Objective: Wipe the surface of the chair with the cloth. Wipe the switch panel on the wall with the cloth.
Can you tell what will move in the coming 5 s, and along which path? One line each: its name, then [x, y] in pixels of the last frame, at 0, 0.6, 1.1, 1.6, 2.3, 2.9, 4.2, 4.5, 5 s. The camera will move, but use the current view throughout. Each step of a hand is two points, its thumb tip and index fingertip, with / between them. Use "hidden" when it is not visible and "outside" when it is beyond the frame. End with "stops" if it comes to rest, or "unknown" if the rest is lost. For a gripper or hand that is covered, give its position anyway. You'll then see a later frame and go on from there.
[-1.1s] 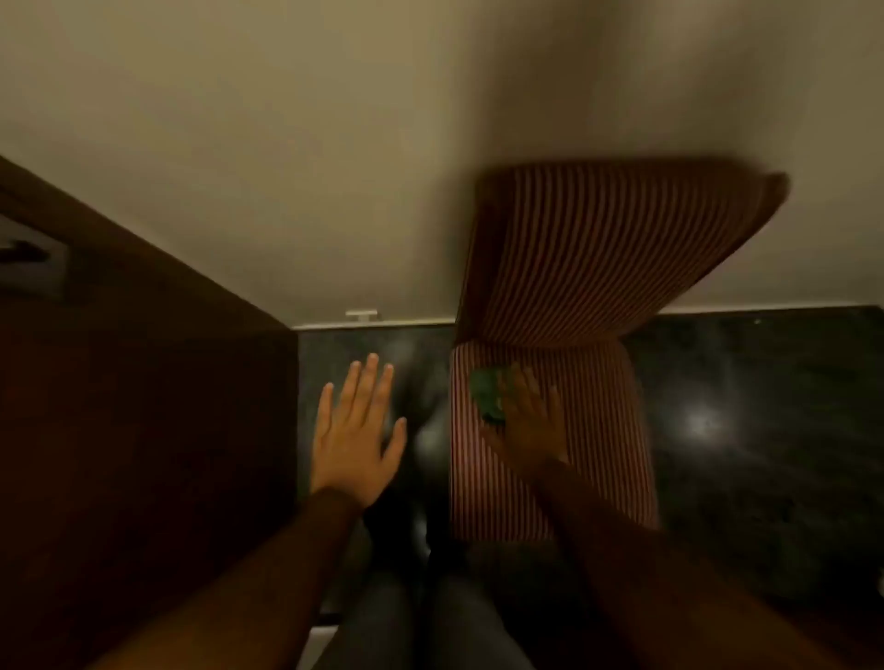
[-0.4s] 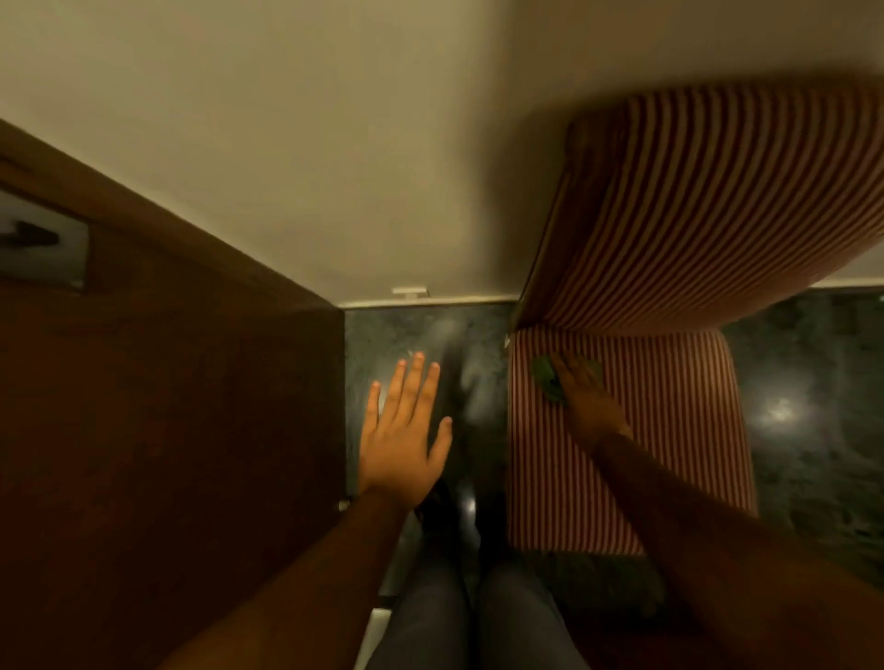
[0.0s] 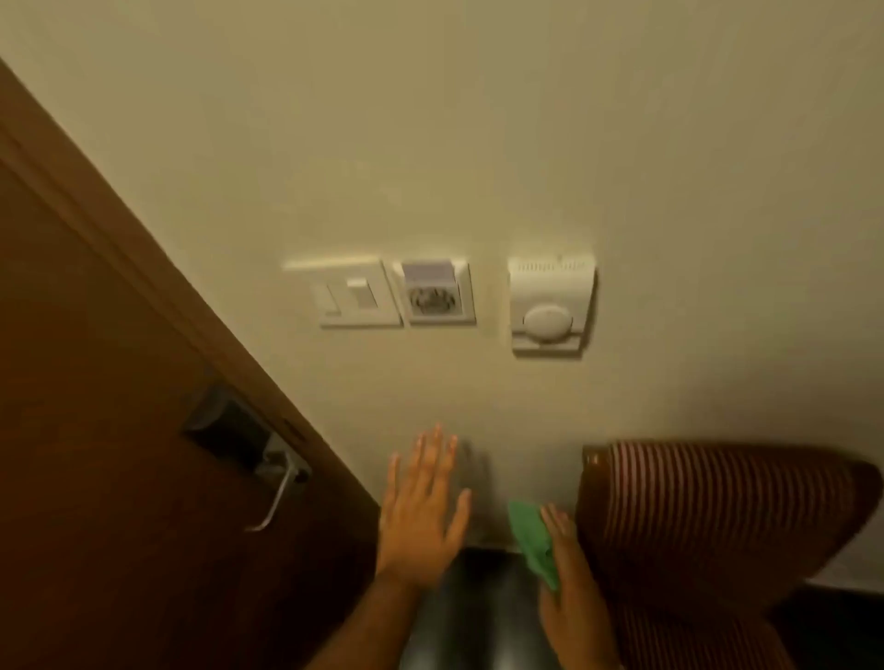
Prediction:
green cloth: [533, 541] [449, 351] [447, 340] [441, 336] [433, 340] [410, 341] [450, 331] [398, 340] [421, 333]
left hand: [463, 491]/[445, 435] [343, 200]/[276, 113] [356, 182]/[301, 108] [356, 185]/[304, 111] [355, 187]/[301, 112] [353, 185]/[297, 109] [353, 189]/[299, 114] stops
right hand: [545, 560]/[543, 520] [465, 394]/[447, 327] [454, 371]/[448, 319] [435, 362]/[437, 305] [436, 359]/[423, 318] [424, 362]/[402, 314] [445, 342]/[456, 304] [402, 353]/[386, 308] [408, 353]/[422, 305]

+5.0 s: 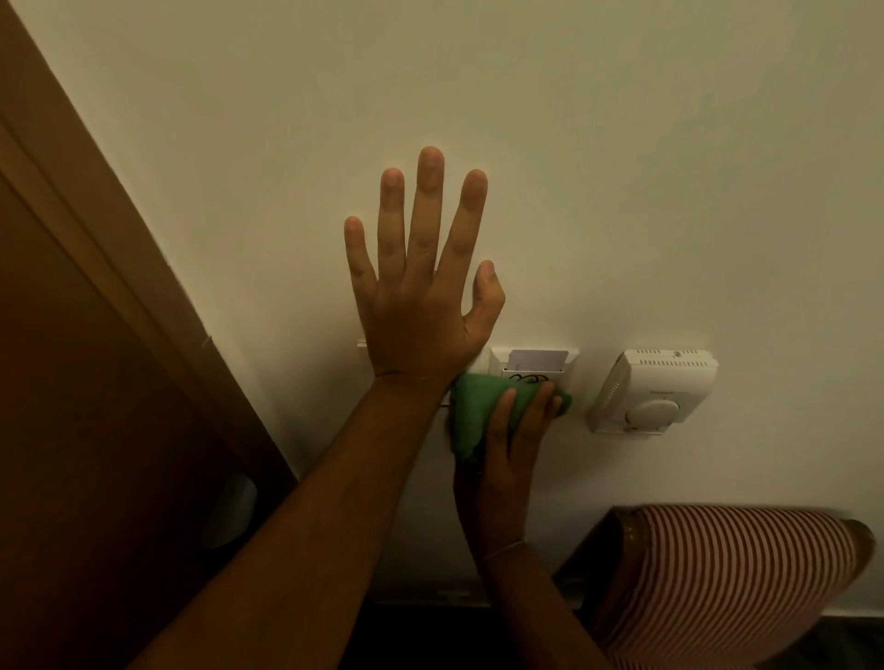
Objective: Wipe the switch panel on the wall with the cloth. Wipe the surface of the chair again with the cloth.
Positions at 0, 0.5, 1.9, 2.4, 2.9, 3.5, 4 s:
green cloth: [497, 410] [497, 405] [539, 399] [548, 406] [463, 435] [646, 656] outside
left hand: [467, 257]/[446, 175] [466, 257]/[441, 178] [458, 255]/[442, 178] [443, 246]/[439, 171] [453, 247]/[446, 169] [532, 602]/[506, 537] outside/[550, 661]
right hand: [471, 429]/[515, 385] [468, 422]/[512, 379] [525, 416]/[557, 375] [543, 421]/[571, 384] [456, 453]/[465, 405] outside/[646, 624] outside

